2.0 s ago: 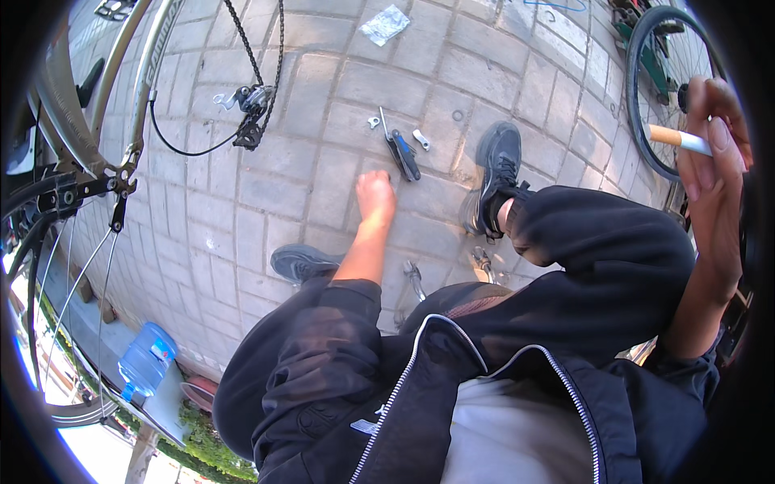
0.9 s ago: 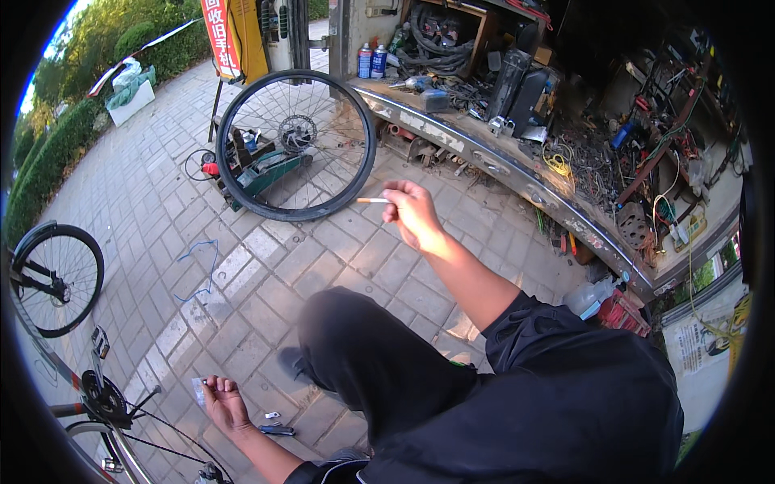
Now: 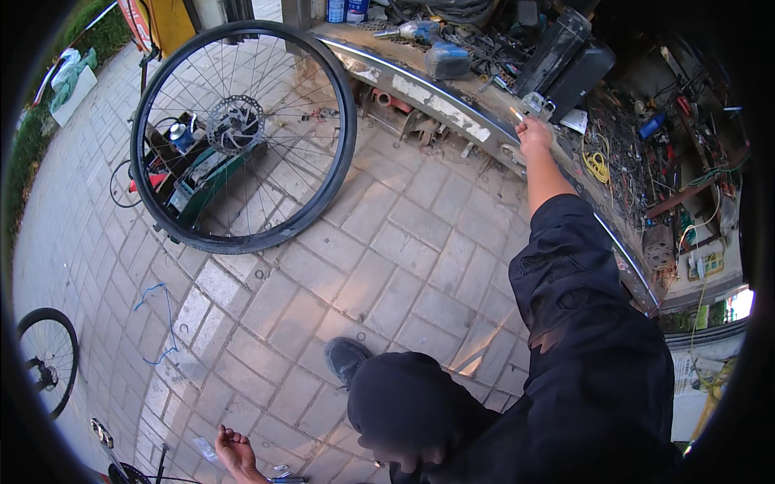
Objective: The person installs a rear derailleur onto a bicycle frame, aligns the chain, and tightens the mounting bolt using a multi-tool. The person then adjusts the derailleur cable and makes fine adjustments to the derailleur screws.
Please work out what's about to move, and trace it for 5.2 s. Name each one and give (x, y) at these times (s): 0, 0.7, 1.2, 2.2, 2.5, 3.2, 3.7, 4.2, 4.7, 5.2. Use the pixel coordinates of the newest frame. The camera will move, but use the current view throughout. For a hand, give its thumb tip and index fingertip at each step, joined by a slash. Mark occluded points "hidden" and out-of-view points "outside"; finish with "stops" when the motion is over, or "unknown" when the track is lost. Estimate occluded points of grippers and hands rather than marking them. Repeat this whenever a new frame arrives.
cigarette: (518, 116) (502, 105) hidden hidden hidden hidden hidden hidden hidden hidden
black and blue folding multi-tool: (288, 479) (288, 479) (288, 479) (287, 478) outside outside outside outside stops
small metal mounting bolt: hidden (226, 431) (247, 475) outside outside outside outside stops
left hand: (218, 431)/(220, 427) (220, 434)/(222, 431) outside outside outside outside outside outside outside outside
right hand: (523, 115)/(526, 113) (501, 113)/(502, 109) (248, 291)/(242, 288) (287, 480)/(275, 466) outside outside outside outside outside outside

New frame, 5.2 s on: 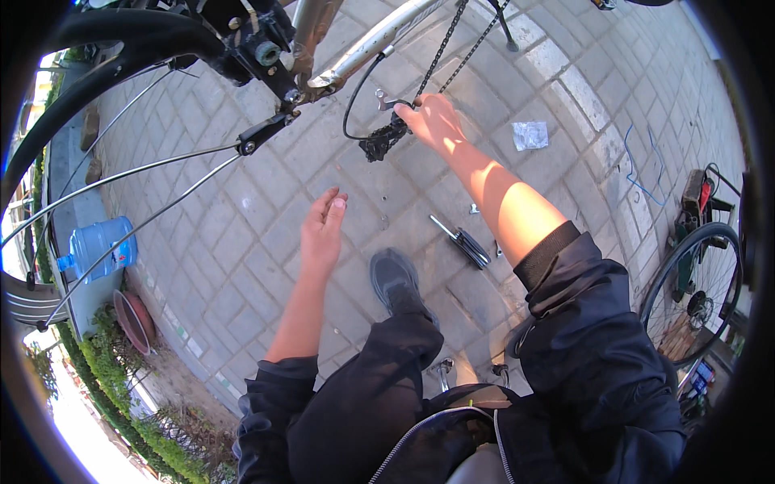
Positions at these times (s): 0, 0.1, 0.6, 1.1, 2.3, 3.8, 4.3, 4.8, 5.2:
black rear derailleur: (390, 131) (391, 130) (351, 157) (321, 154) (311, 162) (284, 153) (296, 148) (321, 134) (322, 127)
left hand: (339, 199)/(334, 189) (337, 189)/(331, 177) (356, 222)/(334, 183) (299, 223)/(245, 176) (274, 210)/(268, 200) (286, 230)/(256, 206) (268, 186)/(334, 168) (296, 170)/(343, 143) (304, 153)/(335, 135)
right hand: (399, 108)/(417, 113) (392, 107)/(415, 116) (346, 147)/(363, 150) (329, 117)/(335, 148) (332, 188)/(343, 135) (299, 175)/(318, 120) (305, 173)/(327, 117) (322, 168)/(347, 109) (329, 159)/(352, 102)

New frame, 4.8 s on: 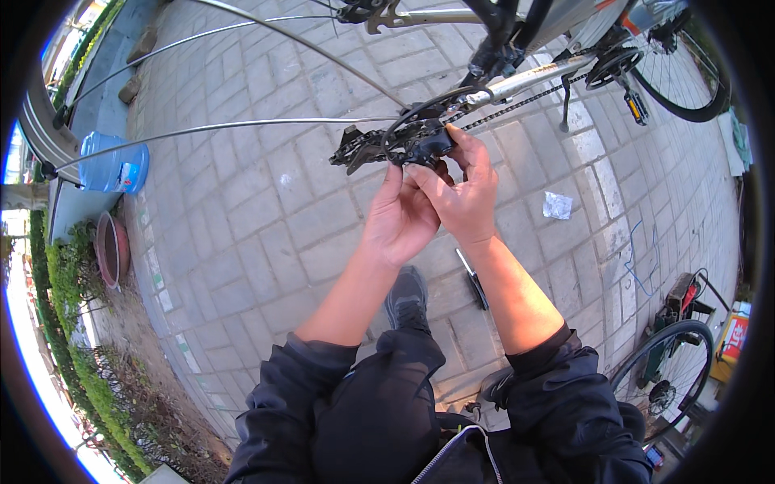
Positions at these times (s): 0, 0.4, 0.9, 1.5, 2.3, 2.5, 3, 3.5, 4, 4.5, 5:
black rear derailleur: (409, 142) (412, 136) (413, 141) (417, 136) (431, 133) (429, 132) (420, 136) (407, 143) (400, 165) (395, 153) (400, 155)
left hand: (385, 162)/(428, 156) (397, 150)/(427, 147) (392, 152)/(425, 150) (394, 149)/(427, 150) (405, 143)/(438, 143) (402, 147)/(435, 148) (399, 148)/(435, 152) (384, 151)/(428, 158) (391, 178)/(443, 175) (387, 161)/(424, 172) (398, 156)/(432, 174)
right hand: (410, 170)/(448, 130) (422, 164)/(455, 126) (416, 165)/(450, 127) (418, 162)/(452, 123) (433, 158)/(463, 118) (431, 159)/(458, 121) (426, 160)/(454, 125) (432, 140)/(445, 129) (408, 147)/(443, 147) (408, 145)/(438, 143) (409, 134)/(439, 132)

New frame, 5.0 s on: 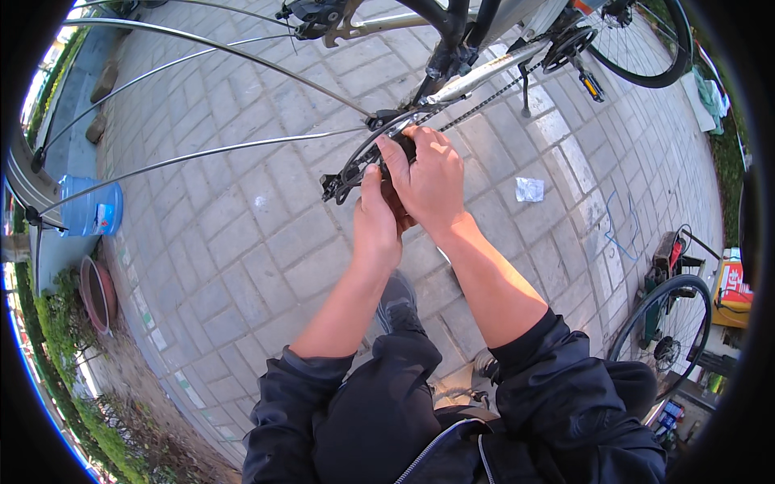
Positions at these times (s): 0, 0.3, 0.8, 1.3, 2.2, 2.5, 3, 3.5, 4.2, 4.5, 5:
black rear derailleur: (369, 163) (360, 155) (355, 153) (339, 155) (412, 195) (469, 218) (475, 213) (480, 209) (467, 215) (472, 212) (465, 213)
small metal mounting bolt: hidden hidden hidden hidden (399, 233) (399, 233) (399, 233) hidden hidden hidden (325, 148)
left hand: (368, 165)/(403, 177) (360, 156)/(402, 172) (354, 155)/(392, 170) (345, 147)/(380, 153) (378, 251)/(371, 250) (385, 243)/(386, 239) (382, 241)/(380, 238) (386, 231)/(384, 225) (334, 145)/(338, 146) (318, 176)/(309, 160) (321, 153)/(318, 144)
right hand: (376, 142)/(405, 136) (372, 131)/(401, 130) (365, 127)/(396, 131) (357, 127)/(390, 132) (412, 180)/(436, 170) (468, 207)/(489, 200) (478, 211)/(497, 200) (478, 213)/(500, 204) (461, 219)/(485, 202) (465, 216)/(489, 202) (460, 223)/(481, 206)

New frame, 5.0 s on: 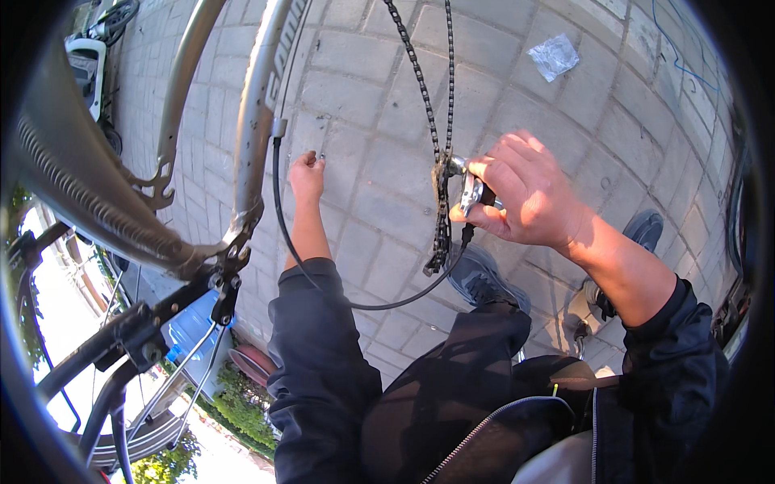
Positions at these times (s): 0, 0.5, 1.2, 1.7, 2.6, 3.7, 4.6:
black rear derailleur: (464, 196) (456, 201) (449, 221) (421, 243) (304, 254) (279, 269) (278, 265)
small metal mounting bolt: (321, 157) hidden hidden hidden hidden (246, 237) (246, 233)
left hand: (323, 161)/(315, 153) (326, 162)/(324, 160) (197, 206)/(198, 200) (222, 222)/(229, 182) (249, 254)/(236, 203) (257, 228)/(219, 196) (249, 218)/(215, 201)
right hand: (464, 212)/(481, 173) (459, 217)/(475, 176) (446, 236)/(473, 202) (422, 251)/(437, 217) (301, 252)/(326, 227) (273, 225)/(289, 208) (278, 228)/(289, 211)

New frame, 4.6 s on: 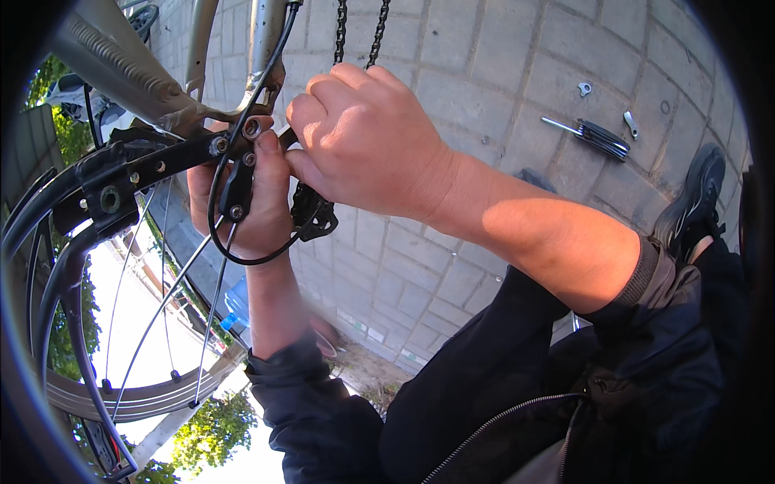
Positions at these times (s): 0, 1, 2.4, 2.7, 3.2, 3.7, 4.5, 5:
black rear derailleur: (308, 188) (306, 191) (324, 150) (322, 154) (318, 164) (319, 161) (307, 151) (307, 155)
small metal mounting bolt: (252, 127) (251, 124) (277, 92) (283, 84) (280, 92) (283, 94) (262, 100) (256, 105)
left hand: (271, 137)/(234, 124) (270, 139)/(231, 123) (288, 107)/(269, 109) (285, 105)/(264, 102) (297, 111)/(270, 100) (308, 138)/(262, 117) (287, 124)/(258, 104) (272, 120)/(249, 100)
right hand: (306, 148)/(315, 124) (300, 152)/(314, 123) (326, 129)/(339, 118) (315, 112)/(331, 128) (319, 102)/(338, 137) (319, 117)/(339, 142) (300, 121)/(329, 130) (299, 127)/(324, 134)

